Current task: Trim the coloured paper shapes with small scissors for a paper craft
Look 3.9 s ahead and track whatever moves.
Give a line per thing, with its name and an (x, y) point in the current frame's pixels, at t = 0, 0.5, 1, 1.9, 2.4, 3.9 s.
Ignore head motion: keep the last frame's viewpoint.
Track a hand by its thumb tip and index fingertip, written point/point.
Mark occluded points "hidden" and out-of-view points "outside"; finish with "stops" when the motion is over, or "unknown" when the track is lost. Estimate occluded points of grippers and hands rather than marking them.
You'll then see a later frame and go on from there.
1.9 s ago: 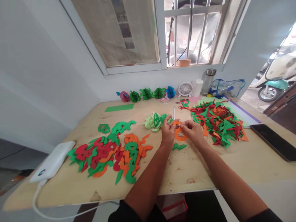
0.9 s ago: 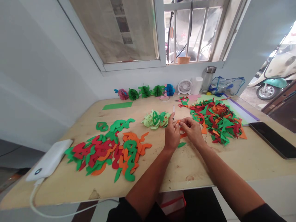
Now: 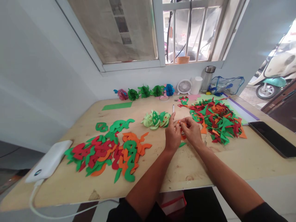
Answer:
right hand: (180, 124)/(180, 123) (181, 122)/(180, 124) (184, 119)/(184, 122) (183, 120)/(183, 122) (182, 121)/(182, 123) (185, 119)/(183, 121)

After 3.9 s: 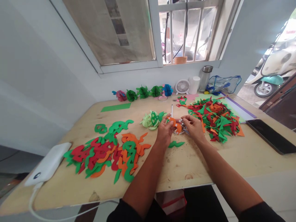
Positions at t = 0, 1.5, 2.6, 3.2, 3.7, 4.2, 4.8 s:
right hand: (183, 119)/(181, 120) (180, 122)/(181, 119) (186, 118)/(187, 115) (187, 117)/(187, 113) (183, 120)/(183, 114) (182, 120)/(182, 114) (176, 125)/(177, 115)

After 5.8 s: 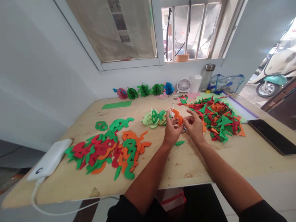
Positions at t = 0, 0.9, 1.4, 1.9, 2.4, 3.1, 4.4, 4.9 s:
orange paper cutout: (178, 117) (173, 119) (171, 118) (171, 117) (172, 116) (173, 117) (179, 118) (179, 119)
left hand: (184, 125)/(169, 111) (176, 120)/(167, 113) (172, 119)/(164, 113) (172, 120)/(165, 112) (173, 120)/(165, 112) (174, 121)/(165, 111) (177, 122)/(176, 117) (173, 117)/(171, 113)
right hand: (183, 119)/(186, 111) (180, 120)/(183, 113) (180, 120)/(181, 115) (177, 123)/(175, 122) (177, 123)/(175, 121) (176, 124)/(173, 122) (179, 122)/(180, 126) (179, 122)/(181, 125)

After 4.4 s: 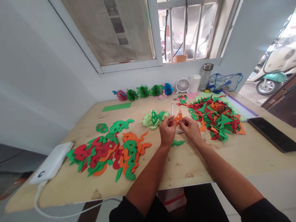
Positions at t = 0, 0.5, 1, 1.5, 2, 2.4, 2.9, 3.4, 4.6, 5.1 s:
orange paper cutout: (179, 118) (178, 119) (176, 120) (176, 120) (176, 120) (165, 120) (165, 117) stops
green paper cutout: (178, 142) (178, 142) (178, 142) (178, 142) (178, 142) (178, 142) (172, 143) (173, 130) (181, 120) (176, 124)
left hand: (176, 122)/(175, 117) (172, 117)/(170, 113) (176, 119)/(176, 123) (174, 118)/(174, 119) (158, 118)/(157, 115) (154, 119)/(152, 115) (156, 120)/(154, 114) (162, 118)/(161, 113) (179, 122)/(173, 113) (175, 119)/(169, 113)
right hand: (179, 123)/(180, 126) (179, 122)/(180, 125) (179, 122)/(178, 124) (176, 123)/(179, 125) (178, 122)/(180, 125) (170, 116)/(171, 121) (179, 143)/(177, 140) (178, 129)/(178, 130) (181, 118)/(182, 123) (178, 123)/(180, 126)

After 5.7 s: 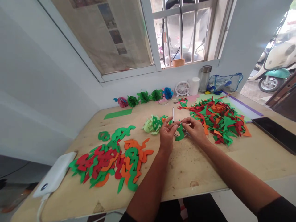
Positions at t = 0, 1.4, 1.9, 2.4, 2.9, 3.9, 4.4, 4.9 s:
left hand: (178, 125)/(173, 117) (179, 125)/(175, 118) (180, 127)/(175, 117) (177, 127)/(171, 117) (180, 129)/(172, 114) (180, 129)/(173, 116) (179, 130)/(175, 116) (178, 131)/(176, 117)
right hand: (182, 124)/(182, 124) (184, 123)/(185, 124) (183, 123)/(184, 126) (182, 124)/(184, 127) (182, 125)/(183, 126) (182, 126)/(184, 127) (182, 128)/(184, 128) (182, 128)/(184, 130)

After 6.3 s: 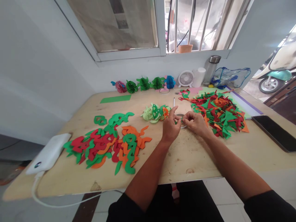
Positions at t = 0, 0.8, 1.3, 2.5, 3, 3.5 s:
green paper cutout: (181, 121) (181, 121) (183, 121) (186, 126) stops
left hand: (180, 121)/(178, 107) (181, 119)/(176, 108) (181, 120)/(178, 109) (188, 122)/(187, 114) stops
right hand: (184, 120)/(185, 122) (184, 118)/(184, 120) (185, 117)/(187, 119) (187, 115)/(187, 115) stops

